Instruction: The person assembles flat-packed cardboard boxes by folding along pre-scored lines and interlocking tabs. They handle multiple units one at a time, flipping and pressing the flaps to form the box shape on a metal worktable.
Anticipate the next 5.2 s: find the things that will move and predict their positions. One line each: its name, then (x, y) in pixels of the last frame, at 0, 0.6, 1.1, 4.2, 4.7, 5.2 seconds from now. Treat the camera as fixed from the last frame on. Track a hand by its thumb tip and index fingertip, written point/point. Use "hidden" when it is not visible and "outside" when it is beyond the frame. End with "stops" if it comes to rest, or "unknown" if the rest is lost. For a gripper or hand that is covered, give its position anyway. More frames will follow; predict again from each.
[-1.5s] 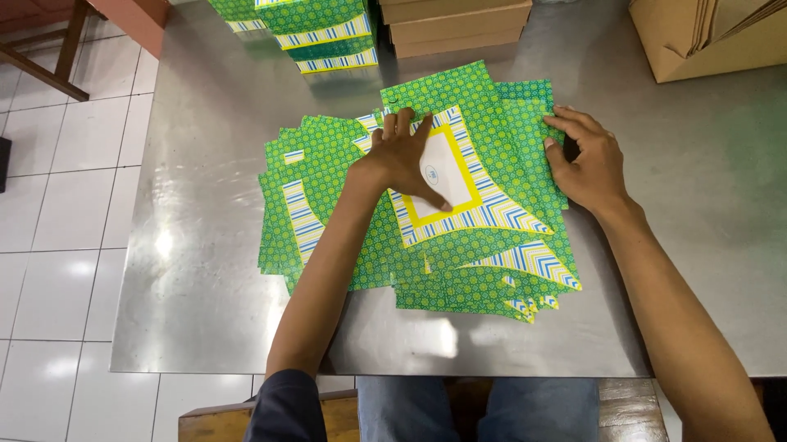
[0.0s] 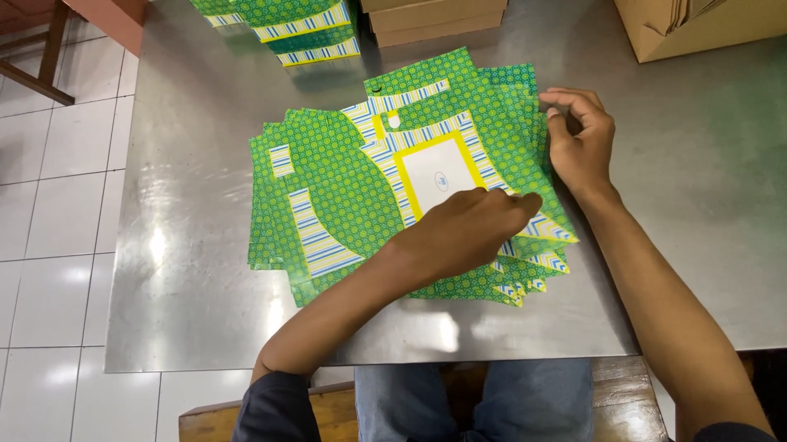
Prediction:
green patterned flat box blank with yellow-framed label: (400, 199) (405, 181) (408, 140) hidden hidden (492, 129)
green patterned flat box blank with yellow-framed label: (384, 153) (384, 153) (384, 153) (354, 131) (429, 218) (396, 268)
left hand: (487, 219)/(522, 206) (469, 183)/(508, 165) (400, 120)/(432, 79) (294, 220)/(287, 195) (474, 277)/(494, 254) (475, 284)/(463, 242)
right hand: (554, 112)/(543, 97) (520, 139)/(523, 107) (462, 186)/(508, 141) unknown

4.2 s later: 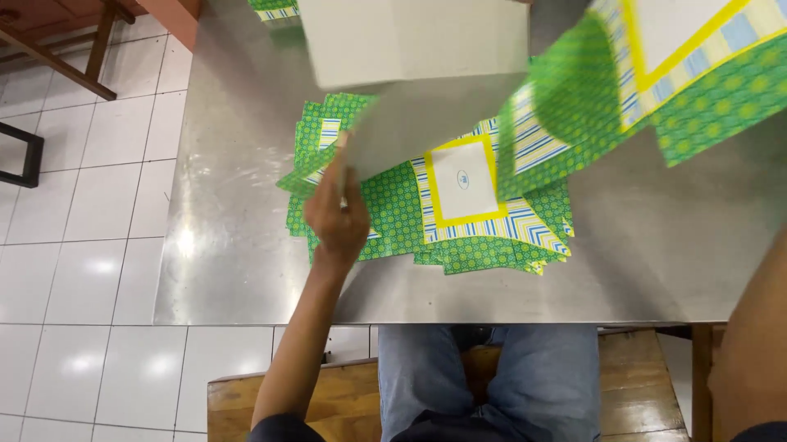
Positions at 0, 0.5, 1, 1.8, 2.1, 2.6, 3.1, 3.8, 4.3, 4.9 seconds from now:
green patterned flat box blank with yellow-framed label: hidden hidden (521, 103) (430, 167) (440, 164) (439, 174) stops
green patterned flat box blank with yellow-framed label: (406, 92) (461, 182) (441, 208) stops
left hand: (347, 171)/(344, 147) (498, 244)/(518, 222) (502, 239)/(489, 210) (327, 166)/(305, 184) (339, 161)/(309, 184) (337, 164)/(323, 155) (406, 167)/(376, 121) (378, 153)/(341, 122) (461, 204)/(438, 142) (381, 162)/(347, 123)

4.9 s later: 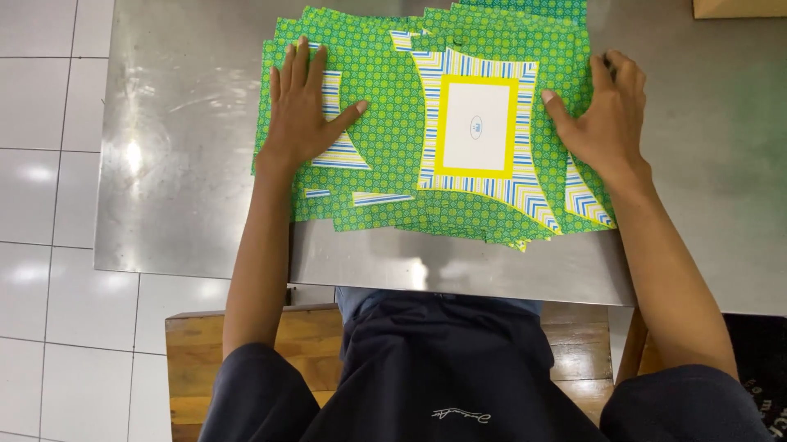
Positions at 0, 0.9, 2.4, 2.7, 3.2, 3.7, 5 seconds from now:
green patterned flat box blank with yellow-framed label: (428, 125) (428, 123) (458, 117) (448, 126) (446, 123) (446, 123) (462, 82)
left hand: (365, 102)/(325, 47) (363, 99)/(325, 40) (287, 98)/(316, 129) (384, 113)/(383, 78) (397, 115)/(371, 63) (364, 101)/(310, 72) outside
right hand: (548, 95)/(590, 57) (579, 72)/(586, 64) (622, 133)/(567, 123) (578, 100)/(562, 80) (474, 147)/(475, 95) (532, 105)/(548, 57) (584, 42)/(573, 23)

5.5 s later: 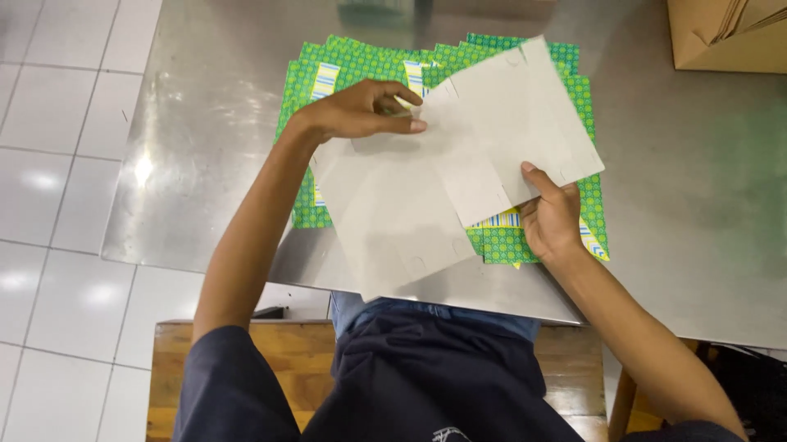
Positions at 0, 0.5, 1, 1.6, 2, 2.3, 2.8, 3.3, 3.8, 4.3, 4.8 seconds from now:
green patterned flat box blank with yellow-framed label: (445, 166) (423, 155) (392, 146) (383, 149) (376, 143) (377, 144) (375, 138) (376, 140) (375, 142) (376, 138) (376, 134)
left hand: (420, 126)/(418, 108) (359, 87)/(386, 90) (472, 184)/(493, 112) (483, 183)/(484, 108) (468, 192)/(474, 115) (467, 190)/(473, 114) (464, 185)/(472, 112) (458, 178)/(478, 132) (455, 157)/(475, 126) (454, 149)/(469, 111) (443, 124)/(446, 76)
right hand: (526, 165)/(535, 147) (550, 168)/(545, 162) (515, 156)/(516, 158) (483, 138)/(483, 122) (475, 142)/(480, 101) (473, 158)/(478, 111) (472, 203)/(467, 188) (497, 165)/(482, 151) (469, 192)/(480, 135) (444, 246)/(452, 180) (469, 213)/(447, 166)

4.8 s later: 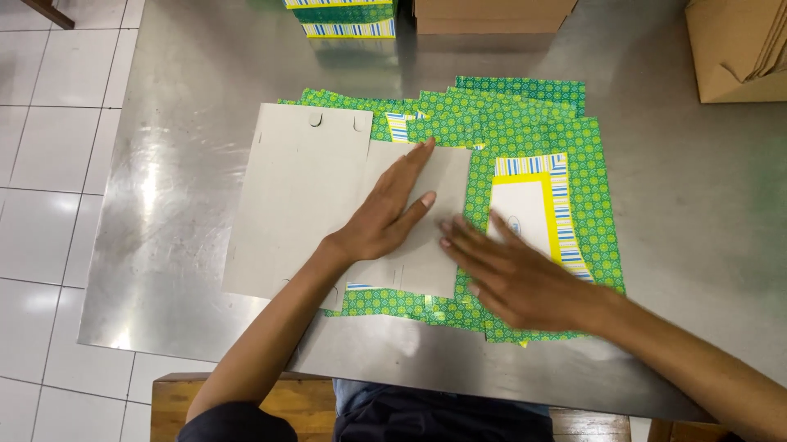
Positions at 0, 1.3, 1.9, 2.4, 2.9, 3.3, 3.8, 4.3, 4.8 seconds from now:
green patterned flat box blank with yellow-framed label: (359, 209) (422, 228) (409, 208) (389, 216) (391, 219) (393, 221) (388, 224) (389, 222) (391, 218)
left hand: (432, 198)/(431, 144) (235, 168)/(335, 209) (184, 98)/(268, 107) (458, 246)/(453, 187) (489, 293)/(506, 233) (493, 291)/(509, 225) (491, 273)/(481, 229) (487, 266)/(481, 216) (483, 254)/(484, 178)
right hand: (469, 292)/(440, 245) (600, 198)/(604, 213) (550, 170)/(555, 164) (508, 205)/(515, 193) (531, 180)/(527, 186) (517, 203)/(514, 180) (493, 216)/(486, 194) (491, 220)/(490, 175) (491, 179)/(491, 152)

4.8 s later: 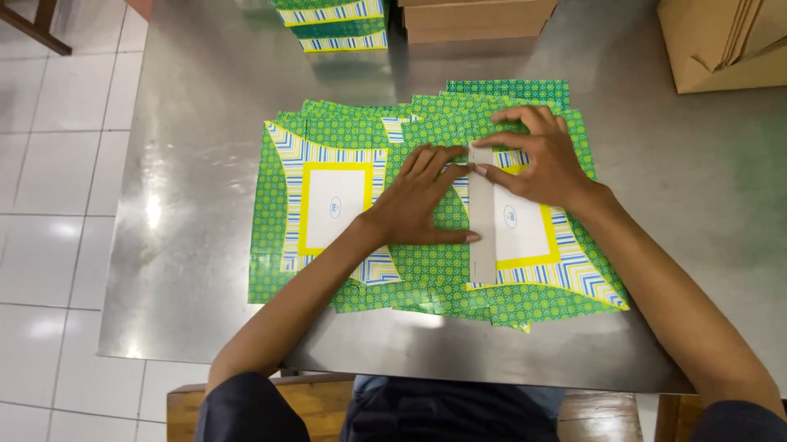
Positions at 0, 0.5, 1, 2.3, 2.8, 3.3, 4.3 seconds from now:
left hand: (477, 241)/(474, 169) (475, 237)/(473, 164) (468, 252)/(473, 166) (468, 254)/(472, 167) (467, 250)/(473, 166) (461, 196)/(463, 147) (251, 191)/(292, 205)
right hand: (480, 170)/(478, 145) (483, 167)/(484, 110) (477, 261)/(471, 142) (480, 249)/(492, 118) (483, 212)/(476, 141) (488, 193)/(482, 146) (575, 157)/(589, 147)

